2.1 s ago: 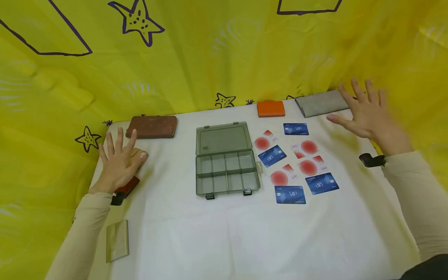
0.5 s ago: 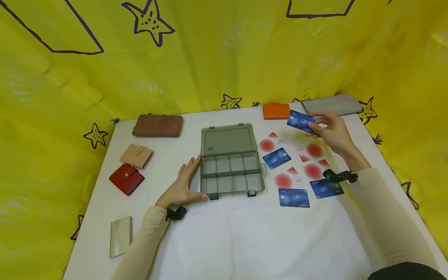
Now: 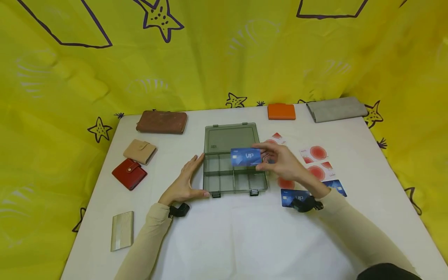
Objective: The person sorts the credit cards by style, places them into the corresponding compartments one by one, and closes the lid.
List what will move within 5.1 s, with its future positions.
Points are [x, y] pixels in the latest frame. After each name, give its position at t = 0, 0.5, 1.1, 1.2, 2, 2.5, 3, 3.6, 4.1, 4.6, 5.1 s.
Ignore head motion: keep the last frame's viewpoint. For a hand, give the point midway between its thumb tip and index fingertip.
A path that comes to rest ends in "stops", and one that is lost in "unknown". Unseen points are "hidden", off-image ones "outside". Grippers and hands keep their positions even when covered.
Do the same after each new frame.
blue VIP card: [246, 157] [220, 180] [221, 185] [221, 185] [221, 185] [221, 185] [221, 185] hidden hidden hidden hidden
blue VIP card: [280, 158] [280, 158] [280, 158] [280, 159] [284, 158] [272, 147] [230, 173] [222, 181] stops
blue VIP card: [294, 198] [294, 198] [294, 198] [294, 198] [294, 198] [294, 198] [294, 198] [294, 198] [294, 198] [297, 200] [303, 198]
right hand: [258, 158] [228, 182] [268, 157] [279, 154] [294, 155] [285, 147] [242, 174] [231, 182] [275, 173] [299, 199] [304, 195]

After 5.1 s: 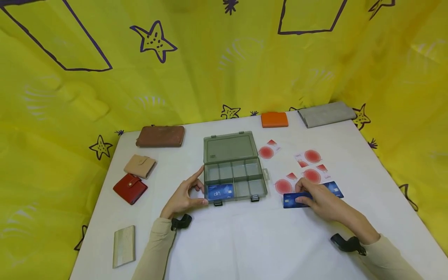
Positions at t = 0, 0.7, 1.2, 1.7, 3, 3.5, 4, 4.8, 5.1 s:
blue VIP card: [298, 200] [257, 170] [226, 179] [219, 190] [220, 191] [220, 191] [220, 191] hidden hidden
blue VIP card: [330, 190] [330, 190] [330, 190] [330, 190] [329, 191] [326, 175] [260, 176] [220, 190] [220, 190]
right hand: [300, 198] [263, 171] [233, 180] [225, 188] [332, 193] [329, 179] [269, 174] [229, 191] [245, 170]

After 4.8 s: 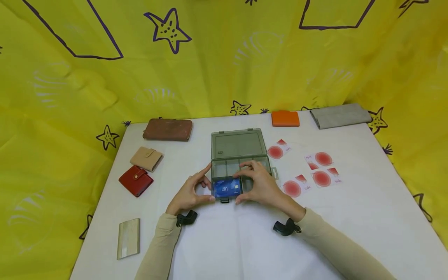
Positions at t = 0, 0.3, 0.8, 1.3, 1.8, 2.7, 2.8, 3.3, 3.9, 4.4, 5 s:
red and white card: [279, 149] [279, 149] [279, 149] [283, 152] [288, 149] [258, 184] [258, 185] stops
red and white card: [297, 186] [297, 186] [297, 186] [297, 186] [297, 186] [297, 186] [297, 186] [297, 186] [299, 185] [302, 171] [264, 179]
right hand: [237, 190] [254, 170] [286, 145] [288, 151] [295, 145] [268, 185] [266, 186] [302, 175] [308, 185] [310, 165] [276, 180]

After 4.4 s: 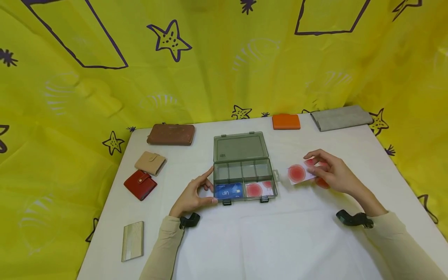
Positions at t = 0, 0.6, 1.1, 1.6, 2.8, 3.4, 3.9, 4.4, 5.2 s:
red and white card: [302, 172] [265, 181] [260, 188] [260, 188] [260, 188] [260, 188] hidden hidden hidden
red and white card: [318, 162] [318, 162] [318, 162] [318, 162] [328, 150] [277, 171] [260, 188] stops
right hand: [311, 167] [277, 182] [282, 177] [327, 159] [336, 152] [289, 175] [272, 186] [327, 179] [333, 179]

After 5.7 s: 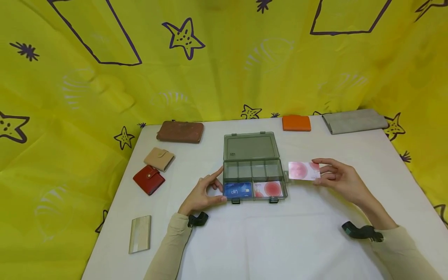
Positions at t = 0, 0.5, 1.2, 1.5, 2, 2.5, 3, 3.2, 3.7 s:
translucent green compartment box with lid: [253, 166] [253, 166] [253, 167] [253, 166] [254, 179] stops
red and white card: [304, 171] [271, 183] [267, 188] stops
left hand: [228, 183] [227, 184] [228, 183] [228, 183] [224, 172] [231, 182] [233, 186] [233, 187] [237, 188]
right hand: [319, 173] [284, 185] [288, 163] [289, 163] [285, 165] [279, 173] [278, 184] [274, 186] [271, 186]

